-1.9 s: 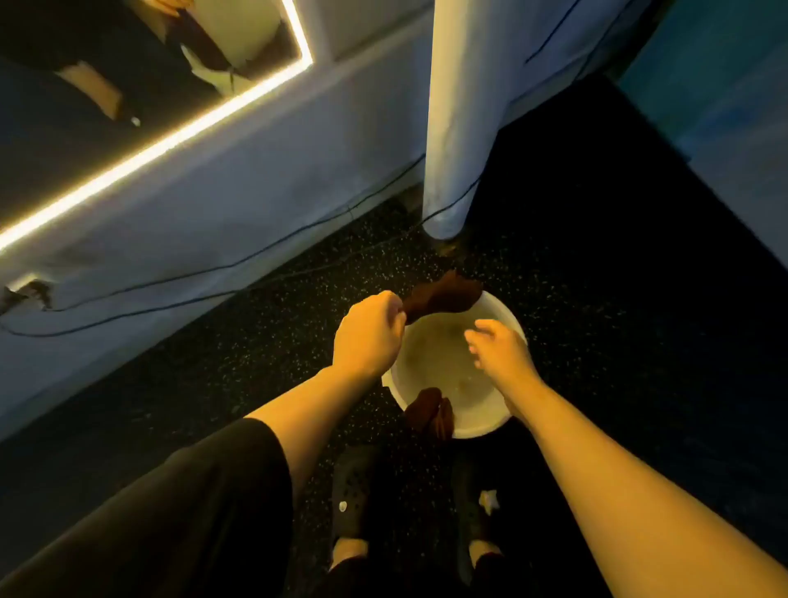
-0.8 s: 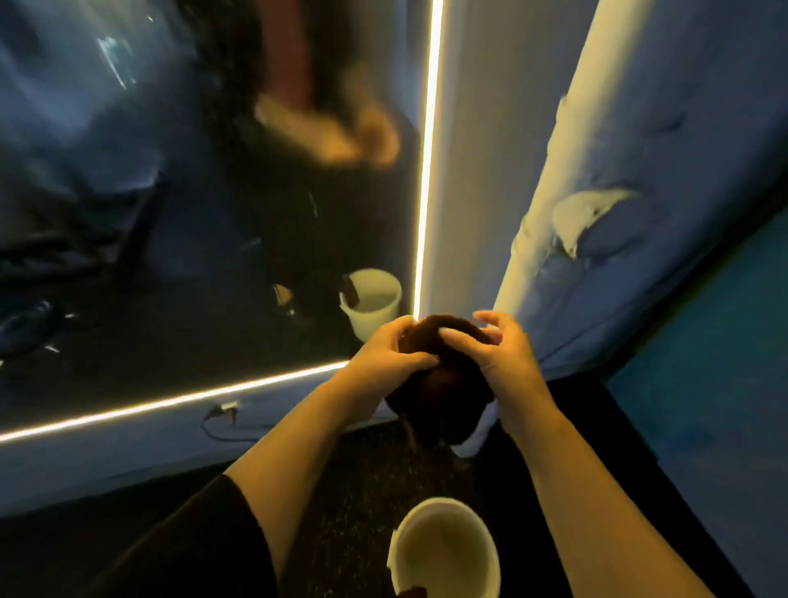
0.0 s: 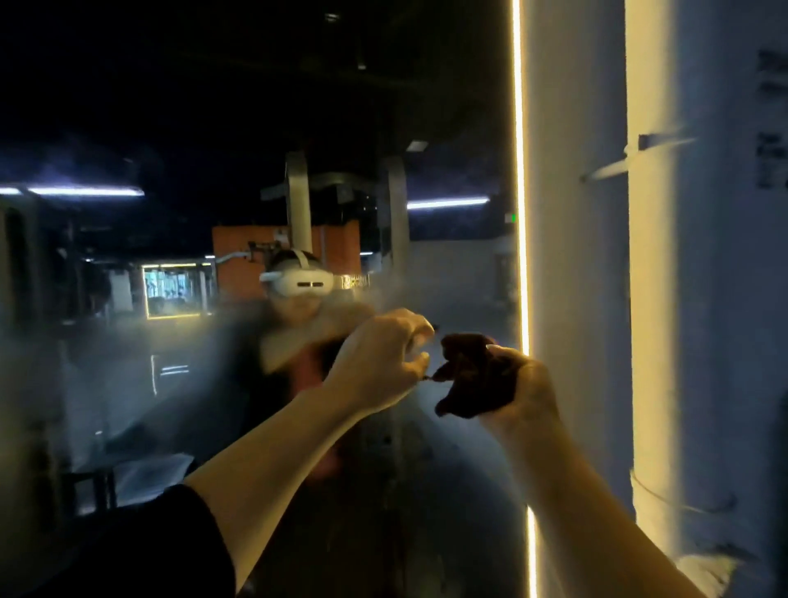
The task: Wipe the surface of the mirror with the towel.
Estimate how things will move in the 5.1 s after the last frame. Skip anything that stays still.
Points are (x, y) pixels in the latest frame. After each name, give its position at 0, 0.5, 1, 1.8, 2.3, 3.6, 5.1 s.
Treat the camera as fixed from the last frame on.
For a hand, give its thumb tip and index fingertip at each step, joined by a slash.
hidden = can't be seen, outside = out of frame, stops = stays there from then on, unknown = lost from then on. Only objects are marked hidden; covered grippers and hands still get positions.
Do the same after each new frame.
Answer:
dark brown towel: (474, 375) (456, 255) (456, 259) (475, 259) (459, 254) (450, 230) (432, 288)
left hand: (430, 351)/(435, 334) (412, 285)/(427, 233) (415, 299)/(424, 229) (407, 296)/(420, 233) (409, 299)/(421, 233) (369, 328)/(372, 243) (394, 354)/(383, 280)
right hand: (480, 348)/(453, 341) (458, 249)/(472, 220) (429, 253)/(427, 225) (491, 241)/(506, 219) (454, 247)/(464, 217) (442, 236)/(443, 201) (415, 302)/(420, 260)

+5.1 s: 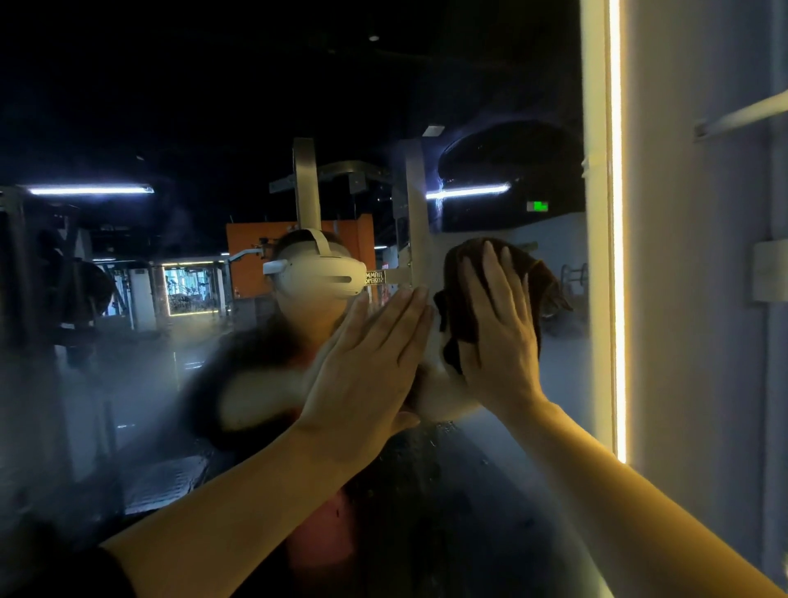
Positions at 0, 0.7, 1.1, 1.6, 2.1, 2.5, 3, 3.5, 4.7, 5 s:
dark brown towel: (490, 300) (532, 330) (563, 328) (581, 374) (581, 410) (545, 428) (502, 404) (477, 398) (425, 317) (451, 255)
left hand: (435, 401)/(418, 290) (433, 403)/(422, 293) (450, 442)/(477, 359) (461, 454)/(476, 359) (463, 454)/(474, 362) (457, 470)/(473, 372) (395, 440)/(382, 339) (386, 440)/(378, 336) (328, 402)/(301, 302) (294, 383)/(260, 277)
right hand: (463, 320)/(471, 256) (512, 329)/(531, 285) (536, 323)/(557, 283) (557, 371)/(576, 331) (562, 408)/(581, 368) (501, 433)/(542, 386) (471, 405)/(485, 359) (442, 404)/(452, 354) (386, 315)/(402, 257) (416, 254)/(434, 203)

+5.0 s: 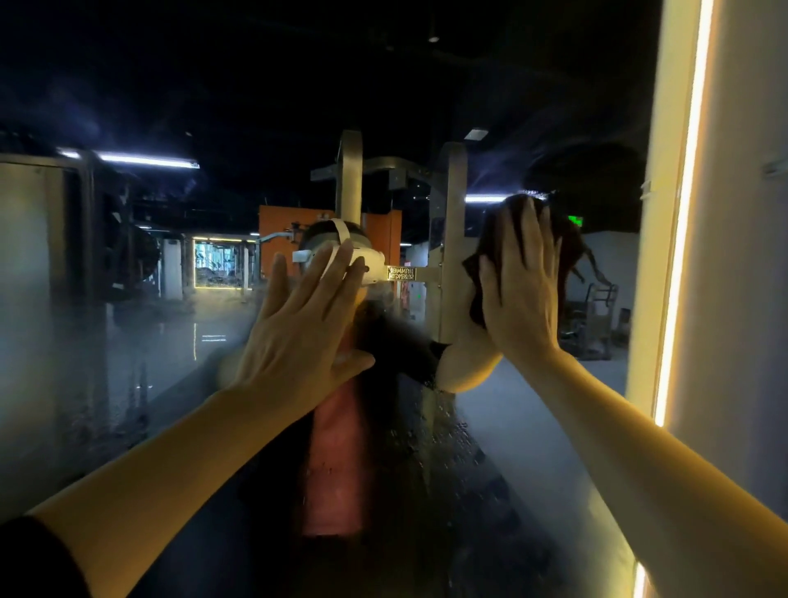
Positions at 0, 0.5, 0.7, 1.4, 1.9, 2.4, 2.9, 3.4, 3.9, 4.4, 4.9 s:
dark brown towel: (522, 259) (517, 230) (457, 278) (424, 312) (429, 363) (439, 431) (474, 466) (476, 484) (525, 509) (591, 510) (590, 546)
left hand: (370, 356)/(353, 259) (372, 358)/(349, 262) (372, 360)/(349, 261) (341, 403)/(294, 295) (338, 449)/(312, 339) (343, 496)/(330, 377) (352, 514)/(359, 417) (360, 532)/(361, 421) (390, 559)/(425, 471) (442, 570)/(480, 482) (445, 573)/(481, 482)
right hand: (490, 254)/(511, 210) (489, 220)/(510, 174) (416, 279)/(423, 227) (386, 304)/(393, 254) (388, 364)/(400, 312) (394, 448)/(394, 396) (440, 482)/(452, 433) (446, 490)/(476, 448) (491, 510)/(532, 478) (560, 511)/(597, 478) (558, 561)/(587, 517)

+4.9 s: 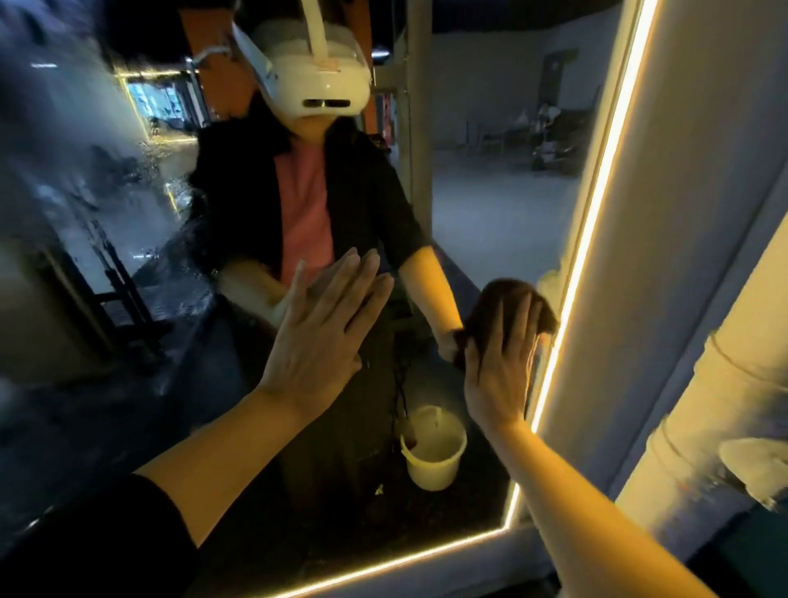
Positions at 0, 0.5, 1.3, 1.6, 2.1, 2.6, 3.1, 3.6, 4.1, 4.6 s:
dark brown towel: (505, 321) (419, 337) (223, 274) (194, 249) (190, 156) (150, 104) outside outside outside (0, 191)
left hand: (360, 356)/(382, 270) (274, 395)/(243, 314) (63, 307)/outside (67, 315)/outside (24, 301)/outside outside (41, 170)/outside outside outside outside
right hand: (474, 337)/(506, 296) (385, 361)/(400, 316) (185, 282)/(204, 227) (144, 249)/(198, 195) (136, 150)/(193, 83) (86, 103)/(116, 7) outside outside outside outside

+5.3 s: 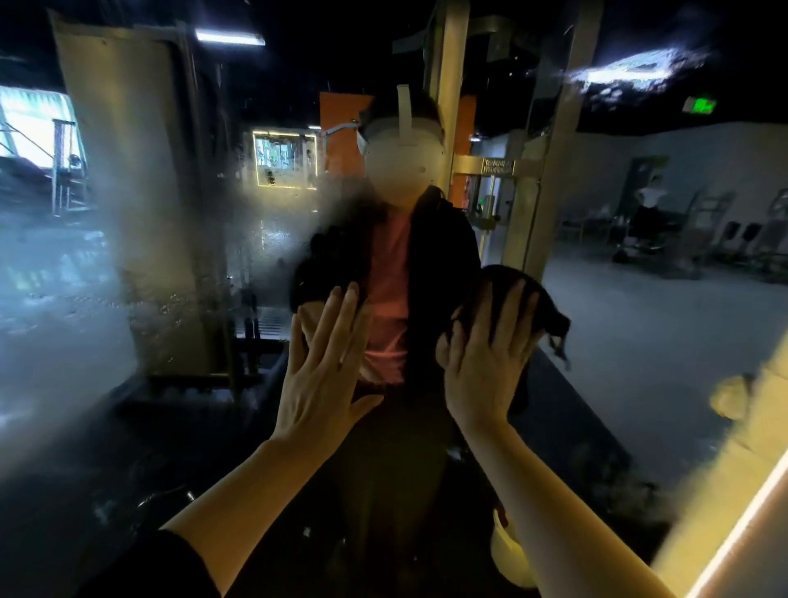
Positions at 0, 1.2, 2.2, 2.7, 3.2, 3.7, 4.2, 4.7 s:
dark brown towel: (507, 318) (558, 396) (472, 410) (528, 414) (515, 421) (616, 437) (649, 436) (673, 434)
left hand: (381, 398)/(359, 303) (392, 460)/(396, 371) (373, 483)/(381, 391) (399, 482)/(418, 395) (424, 466)/(457, 393) (484, 468)/(524, 407) (514, 475)/(546, 412) (485, 482)/(520, 413)
right hand: (462, 319)/(498, 279) (575, 431)/(585, 406) (468, 426)/(473, 397) (530, 431)/(561, 400) (528, 428)/(538, 408) (591, 460)/(639, 436) (628, 462)/(672, 432) (665, 461)/(704, 431)

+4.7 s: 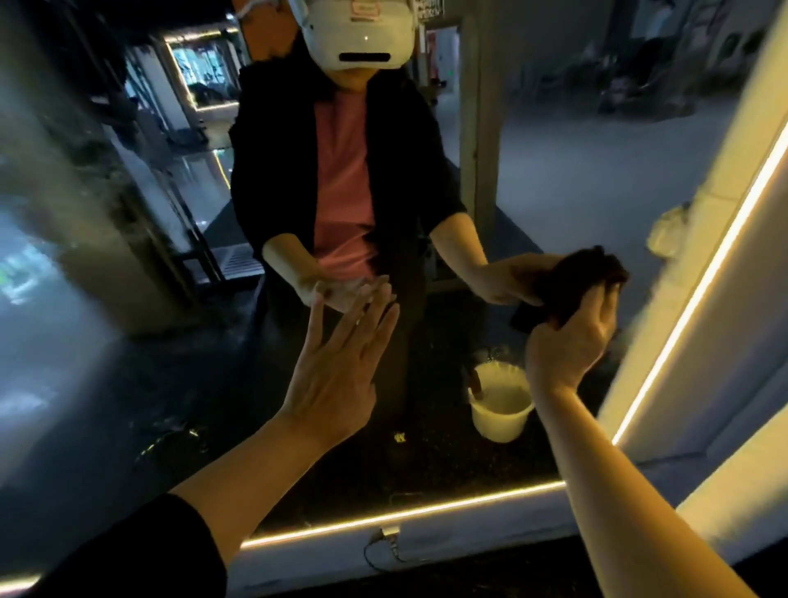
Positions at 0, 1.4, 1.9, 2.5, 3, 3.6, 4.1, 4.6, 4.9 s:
dark brown towel: (569, 286) (150, 306) (176, 214) (68, 60) outside outside outside outside outside
left hand: (368, 379)/(387, 301) (46, 356)/outside (14, 341)/outside outside outside outside outside outside outside
right hand: (561, 316)/(601, 275) (150, 333)/(156, 295) (179, 256)/(154, 201) (34, 81)/(58, 14) outside (26, 82)/outside outside outside outside

